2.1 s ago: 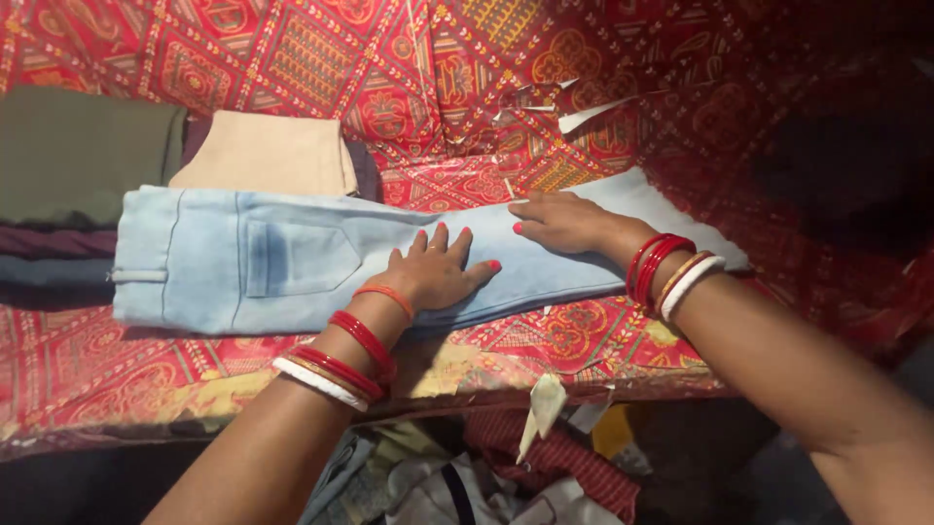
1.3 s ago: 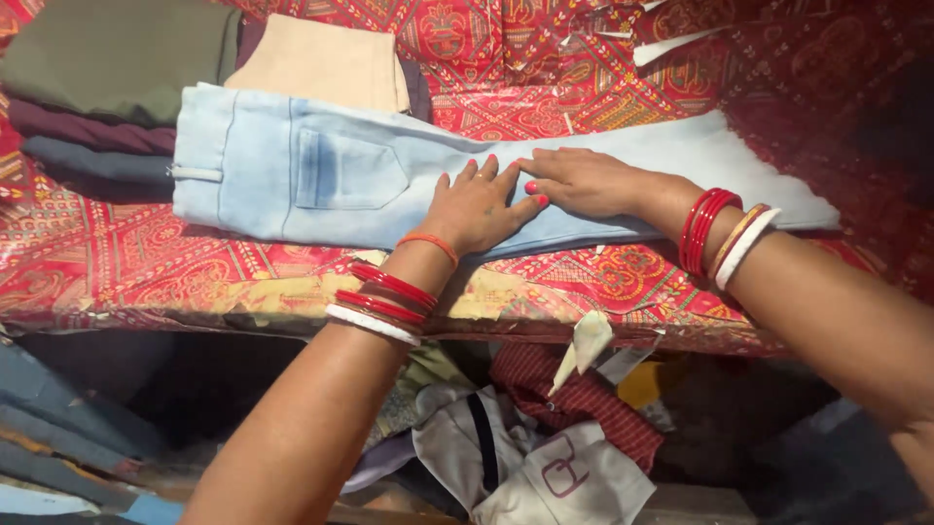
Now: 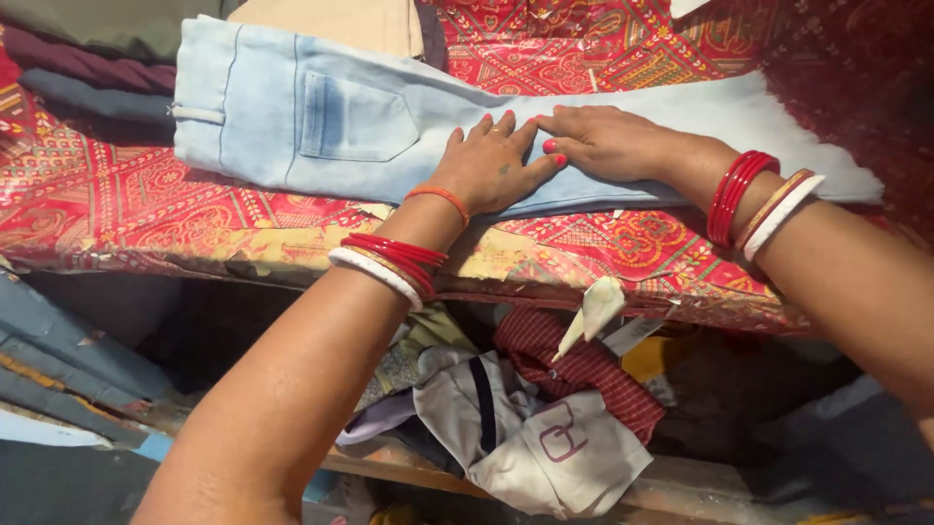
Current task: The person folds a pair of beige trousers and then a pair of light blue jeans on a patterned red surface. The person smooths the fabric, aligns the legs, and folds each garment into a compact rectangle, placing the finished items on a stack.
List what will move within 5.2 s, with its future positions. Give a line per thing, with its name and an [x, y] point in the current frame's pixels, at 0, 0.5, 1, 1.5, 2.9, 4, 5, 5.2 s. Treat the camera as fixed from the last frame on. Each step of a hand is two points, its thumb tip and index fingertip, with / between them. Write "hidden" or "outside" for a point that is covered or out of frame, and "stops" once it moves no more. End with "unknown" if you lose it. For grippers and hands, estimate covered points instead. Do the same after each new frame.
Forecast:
left hand: [561, 162]/[533, 117] [561, 164]/[532, 118] [520, 148]/[490, 112] [565, 145]/[538, 106] [559, 130]/[528, 92] [563, 130]/[535, 96] [582, 126]/[556, 93] [593, 129]/[564, 95]
right hand: [549, 146]/[536, 119] [548, 148]/[534, 121] [592, 125]/[594, 94] [582, 140]/[573, 110] [620, 113]/[618, 86] [612, 119]/[610, 90] [599, 121]/[593, 100] [593, 126]/[583, 102]

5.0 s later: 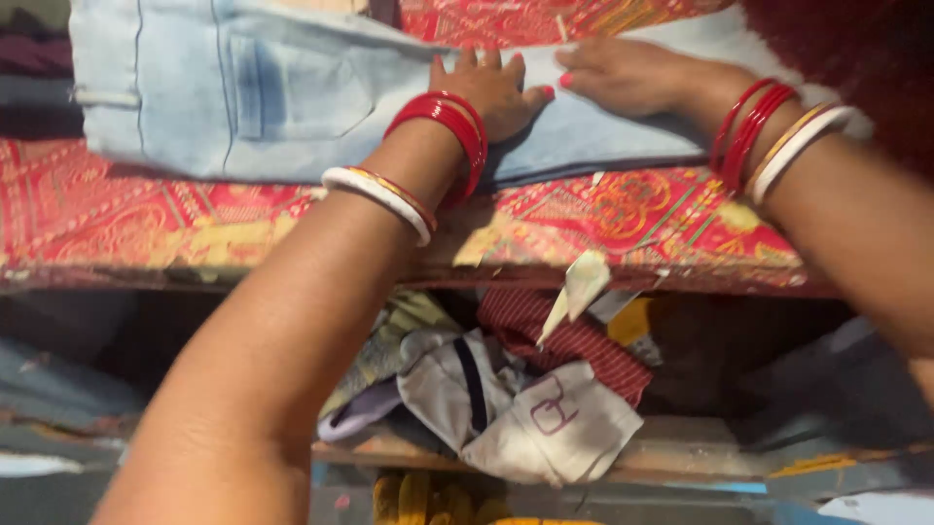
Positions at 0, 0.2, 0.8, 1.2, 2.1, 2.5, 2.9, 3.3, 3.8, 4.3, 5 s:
light blue jeans: [445, 108] [445, 108] [445, 108] [445, 108] [461, 148] [449, 138] [447, 148] [448, 149] [457, 156] stops
left hand: [549, 92]/[517, 55] [561, 95]/[527, 57] [548, 121]/[513, 102] [515, 105]/[496, 87] [449, 83]/[452, 84] [467, 67]/[469, 52] [557, 136]/[549, 86] [555, 126]/[536, 77] [552, 124]/[526, 75] [545, 128]/[518, 79] [546, 142]/[521, 96]
right hand: [566, 85]/[557, 61] [560, 91]/[547, 64] [624, 81]/[626, 49] [670, 75]/[674, 47] [707, 83]/[725, 89] [701, 75]/[724, 83] [704, 45]/[719, 51] [709, 60]/[720, 62] [708, 56]/[722, 39] [624, 95]/[634, 63] [729, 93]/[747, 95]

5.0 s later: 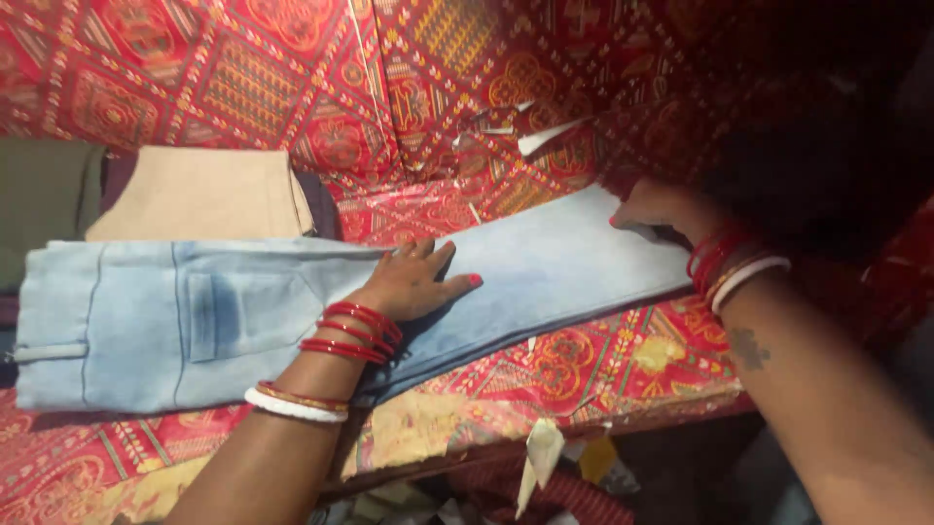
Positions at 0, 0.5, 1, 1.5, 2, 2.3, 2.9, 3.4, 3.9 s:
light blue jeans: [403, 306] [405, 311] [468, 314] [442, 310] [449, 300] [450, 305] [488, 298] [441, 53] [420, 263]
left hand: [475, 285]/[449, 246] [479, 291]/[456, 247] [473, 292]/[458, 256] [385, 306]/[374, 256] [232, 289]/[221, 241] [222, 296]/[208, 271] [221, 362]/[225, 350] [93, 40]/[88, 33] [145, 347]/[161, 312]
right hand: [615, 217]/[630, 215] [630, 210]/[634, 212] [660, 210]/[670, 192] [521, 255]/[525, 219] [569, 215]/[559, 200] [571, 216]/[558, 210] [647, 206]/[638, 195] [700, 51]/[715, 30] [644, 235]/[626, 231]

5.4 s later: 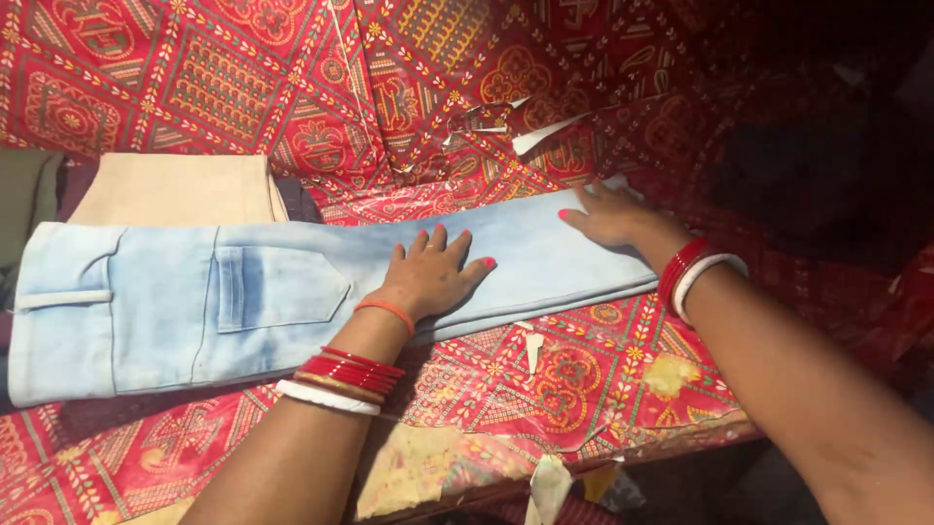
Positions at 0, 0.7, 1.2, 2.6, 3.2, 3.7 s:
left hand: [492, 265]/[464, 231] [499, 273]/[482, 238] [497, 247]/[483, 226] [496, 271]/[461, 236] [508, 284]/[485, 245] [529, 288]/[506, 248]
right hand: [564, 215]/[580, 180] [548, 225]/[556, 194] [589, 202]/[612, 178] [561, 230]/[564, 204] [533, 247]/[524, 221] [543, 239]/[538, 212]

